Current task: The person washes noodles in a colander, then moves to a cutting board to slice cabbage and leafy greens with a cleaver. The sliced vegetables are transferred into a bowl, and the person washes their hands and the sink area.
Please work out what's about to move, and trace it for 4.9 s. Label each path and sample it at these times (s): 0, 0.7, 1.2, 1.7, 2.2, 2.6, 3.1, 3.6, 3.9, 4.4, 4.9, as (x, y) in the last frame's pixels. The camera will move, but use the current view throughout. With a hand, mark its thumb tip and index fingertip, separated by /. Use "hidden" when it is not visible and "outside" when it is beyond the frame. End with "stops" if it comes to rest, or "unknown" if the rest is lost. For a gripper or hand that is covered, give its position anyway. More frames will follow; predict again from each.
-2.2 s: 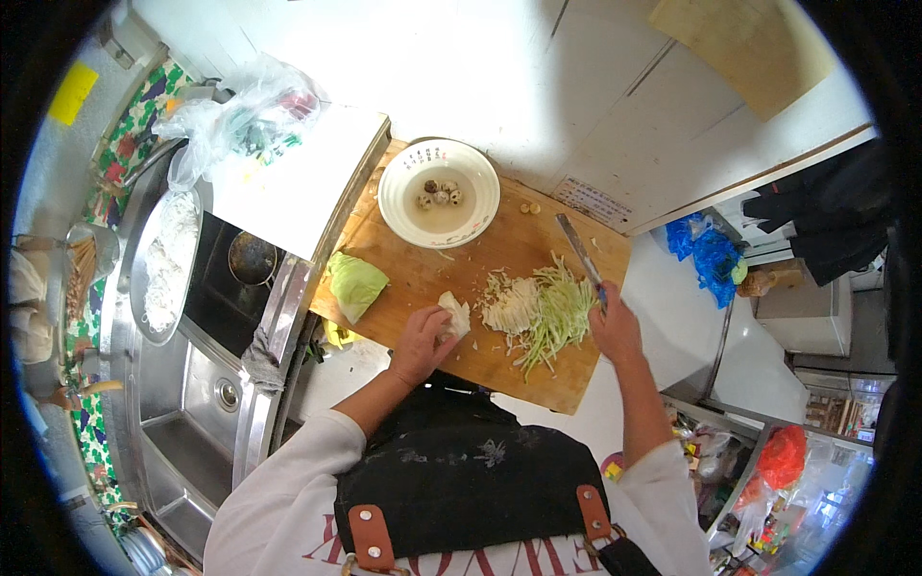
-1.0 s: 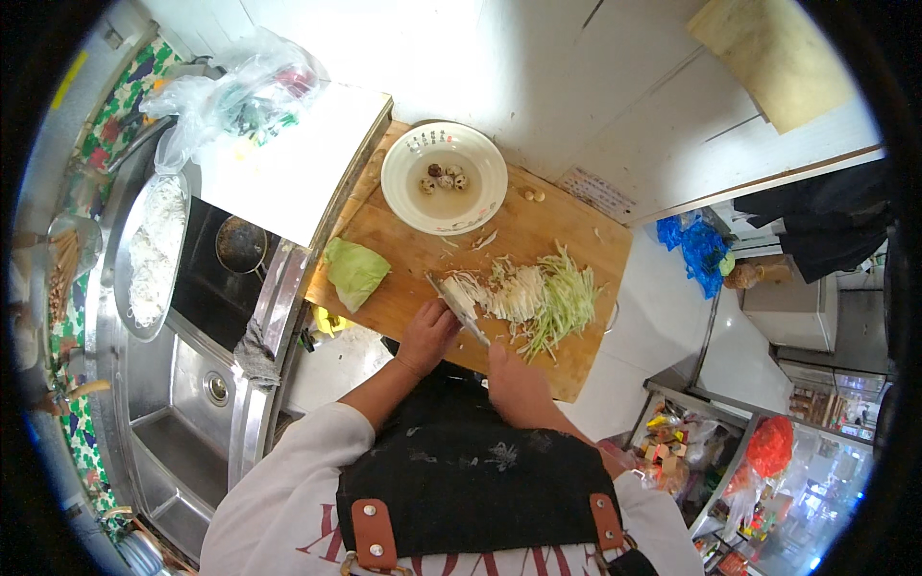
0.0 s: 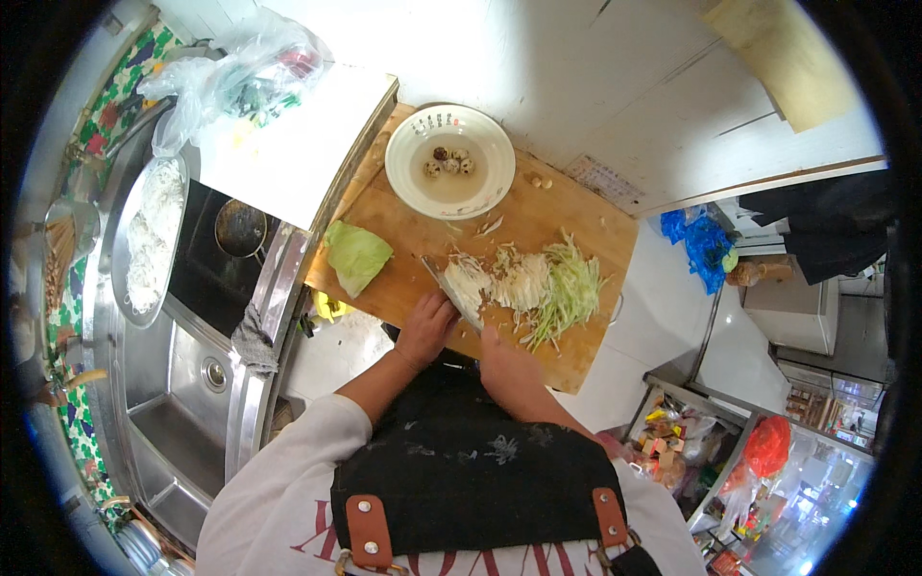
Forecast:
cleaver with black handle: (454, 294) (448, 287) (445, 291) (440, 291) (444, 284) (473, 281) (454, 278) (455, 283) (451, 283) (456, 284) (473, 286)
pale cabbage piece: (462, 284) (465, 281) (463, 283) (465, 282) (468, 280) (493, 273) (492, 265) stops
green cabbage wedge: (356, 255) (356, 255) (356, 255) (356, 255) (356, 255) (356, 255) (356, 255) (356, 255) (356, 255) (356, 255) (438, 285)
left hand: (455, 317)/(458, 304) (456, 320)/(458, 307) (453, 319)/(455, 310) (451, 320)/(452, 310) (452, 321)/(453, 309) (461, 315)/(468, 303) (456, 321)/(460, 310) (455, 320)/(459, 310) (456, 319)/(460, 308) (429, 310)/(438, 299) (420, 316)/(432, 268)

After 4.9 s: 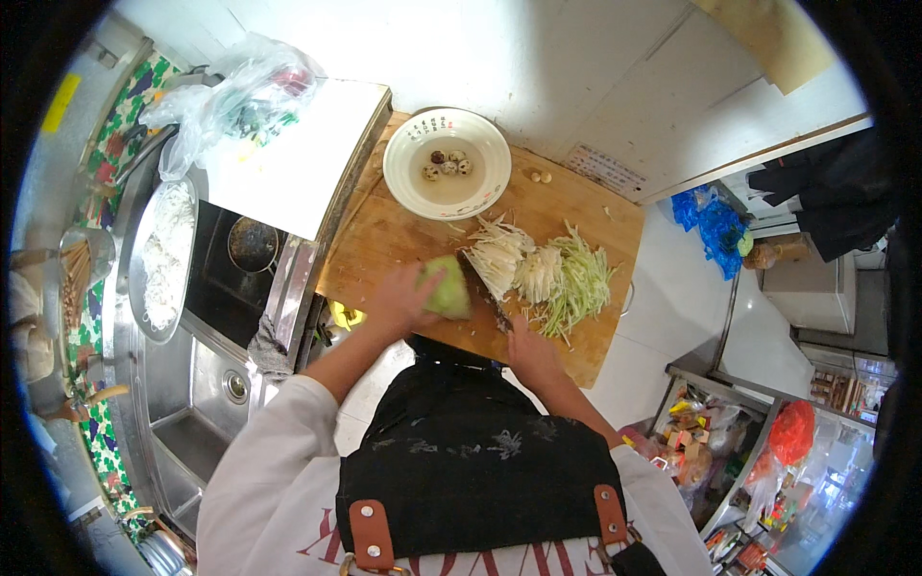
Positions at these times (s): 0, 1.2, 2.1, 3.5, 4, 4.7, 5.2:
cleaver with black handle: (481, 285) (467, 302) (466, 305) (456, 306) (444, 296) (439, 306) (430, 292)
green cabbage wedge: (445, 287) (466, 296) (467, 296) (463, 296) stops
left hand: (430, 318)/(438, 270) (460, 323)/(469, 308) (453, 328)/(463, 310) (450, 328)/(457, 313) (447, 331)/(454, 315) (439, 335)/(446, 320) (437, 335)/(445, 320)
right hand: (513, 335)/(518, 332) (498, 338)/(500, 333) (495, 342)/(497, 338) (489, 343)/(490, 333) (485, 344)/(487, 337) (475, 341)/(477, 334) (474, 343)/(476, 333)

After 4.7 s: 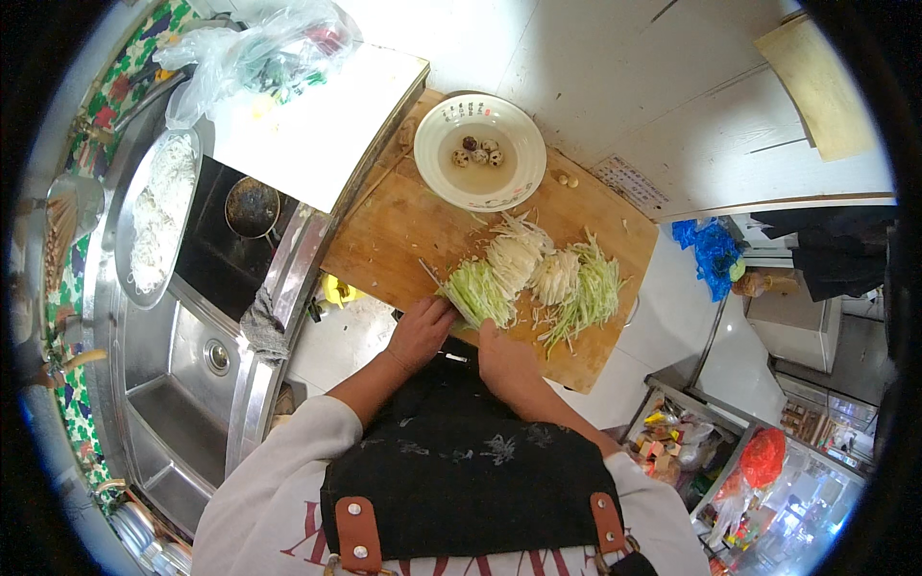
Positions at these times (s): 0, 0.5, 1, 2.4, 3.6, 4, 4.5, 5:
cleaver with black handle: (449, 297) (440, 281) (447, 275) (478, 271) (623, 348) (624, 251) stops
cream bowl of quail eggs: (480, 153) (480, 153) (480, 153) (480, 153) (480, 153) (480, 153) (478, 151) (367, 113)
left hand: (445, 326)/(455, 311) (443, 325)/(452, 311) (449, 315)/(458, 300) (444, 300)/(447, 291) (568, 346)/(578, 293) (538, 294)/(532, 290) (455, 190)/(462, 206) (340, 174)/(347, 185)
right hand: (483, 336)/(485, 329) (483, 338)/(484, 327) (488, 328)/(492, 324) (501, 333)/(517, 318) (637, 365)/(621, 385) (619, 302)/(623, 280) (638, 328)/(640, 318) (608, 438)/(605, 438)

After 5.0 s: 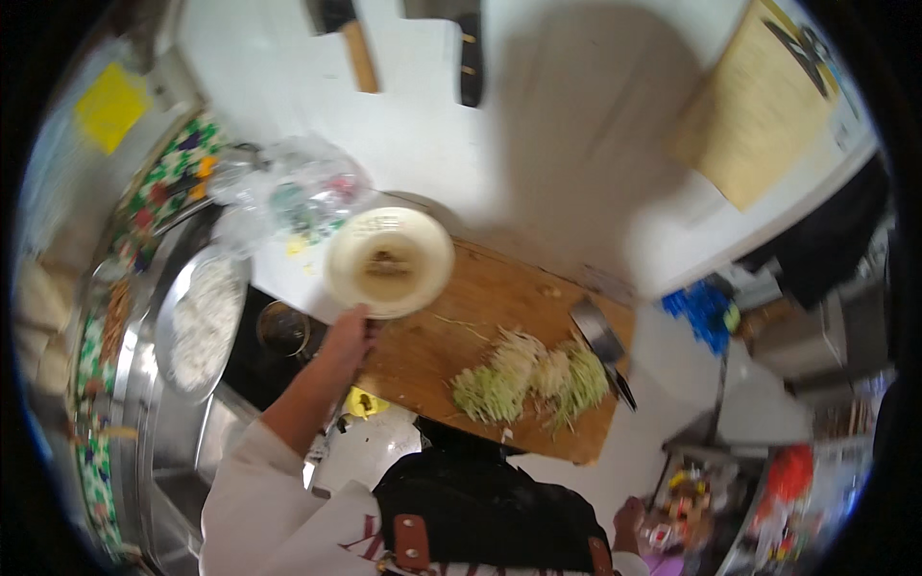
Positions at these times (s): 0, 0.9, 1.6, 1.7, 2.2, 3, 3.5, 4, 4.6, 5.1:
green cabbage wedge: (487, 393) (487, 393) (487, 393) (487, 393) (487, 393) (487, 393) (487, 393) (481, 382) (436, 455) (462, 461)
cream bowl of quail eggs: (389, 262) hidden hidden hidden hidden (327, 262) stops
deep white bowl: hidden outside outside outside outside outside (505, 567) (447, 473) (457, 470) (477, 471)
left hand: (368, 307)/(374, 316) (525, 419)/(524, 422) (629, 501)/(627, 505) (643, 508)/(641, 511) (627, 565)/(620, 574) outside outside/(459, 557) (442, 492)/(416, 478) (451, 480)/(419, 469) (461, 497)/(439, 478)
right hand: (626, 502)/(623, 503) outside outside outside outside outside (570, 524)/(566, 511) (482, 348)/(502, 315) (442, 474)/(437, 447) (559, 376)/(571, 342)

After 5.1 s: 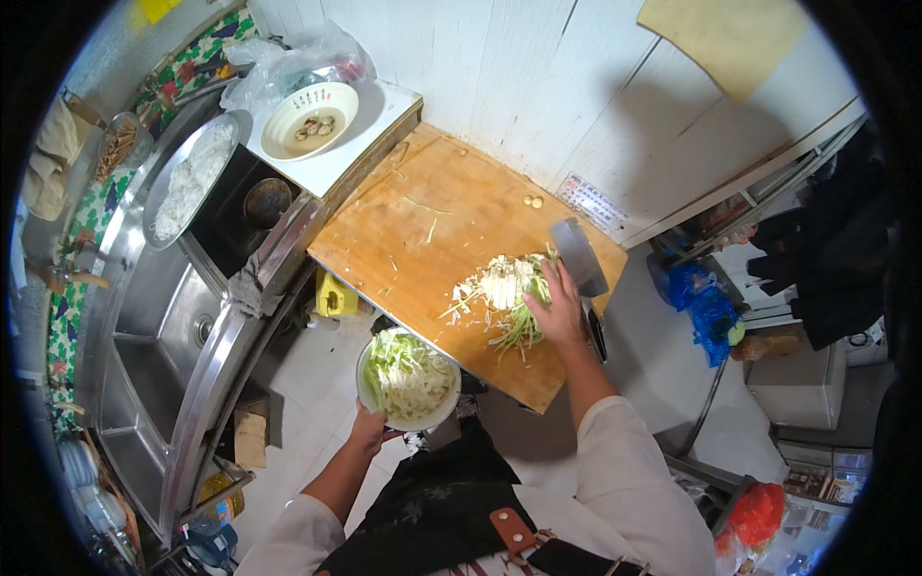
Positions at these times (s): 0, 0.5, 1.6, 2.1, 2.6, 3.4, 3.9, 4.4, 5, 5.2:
green cabbage wedge: (403, 374) (386, 356) hidden hidden hidden hidden hidden hidden hidden hidden
pile of shredded cabbage: (516, 295) (471, 292) (404, 369) (403, 370) (400, 370) (378, 367) (365, 381) (346, 358) (422, 429) (495, 472)
deep white bowl: (409, 380) (392, 358) (405, 377) (405, 379) (398, 374) (391, 379) (378, 387) (359, 360) (422, 439) (496, 480)
left hand: (390, 413)/(374, 388) (375, 395)/(355, 367) (389, 417)/(367, 393) (387, 421)/(369, 396) (388, 423)/(371, 400) (391, 423)/(370, 399) (376, 432)/(357, 409) (361, 405)/(348, 385) (387, 464)/(386, 420) (439, 485)/(452, 449)
right hand: (525, 296)/(546, 263) (470, 302)/(476, 264) (457, 356)/(482, 316) (502, 293)/(535, 260) (428, 240)/(427, 207) (389, 378)/(379, 332) (374, 405)/(363, 394) (357, 370)/(343, 341) (423, 488)/(460, 446) (486, 527)/(534, 507)

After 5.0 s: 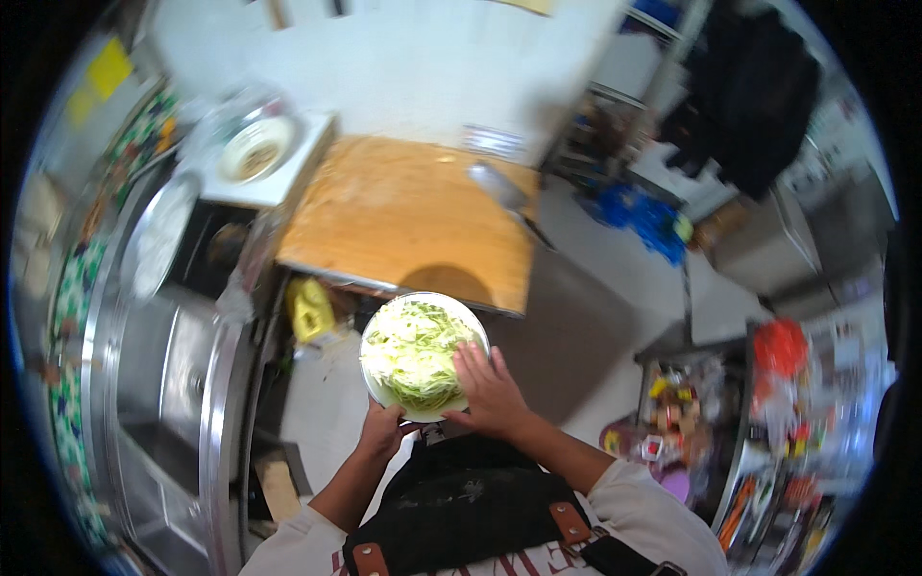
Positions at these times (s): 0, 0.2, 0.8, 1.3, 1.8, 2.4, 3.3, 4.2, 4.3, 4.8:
cleaver with black handle: (501, 190) (501, 190) (501, 190) (501, 190) (501, 190) (501, 190) (444, 205) (146, 364) (149, 364) (177, 358)
pile of shredded cabbage: (421, 353) (503, 365) (707, 542) (746, 541) (756, 536) hidden hidden hidden hidden hidden
deep white bowl: (424, 357) (502, 368) (703, 541) (742, 542) (754, 535) hidden hidden hidden hidden hidden
left hand: (405, 412)/(390, 376) (460, 412)/(457, 376) (662, 534)/(666, 509) (655, 510)/(649, 491) (563, 512)/(561, 504) (378, 499)/(386, 509) (149, 463)/(161, 467) (74, 388)/(74, 381) (102, 393)/(103, 386) (131, 364)/(137, 358)
right hand: (444, 410)/(459, 353) (520, 423)/(551, 380) (667, 560)/(661, 554) (723, 545)/(721, 543) (752, 500)/(747, 498) (585, 369)/(587, 356) (444, 225)/(446, 208) (173, 367)/(168, 357) (176, 365)/(169, 355) (182, 362)/(185, 357)

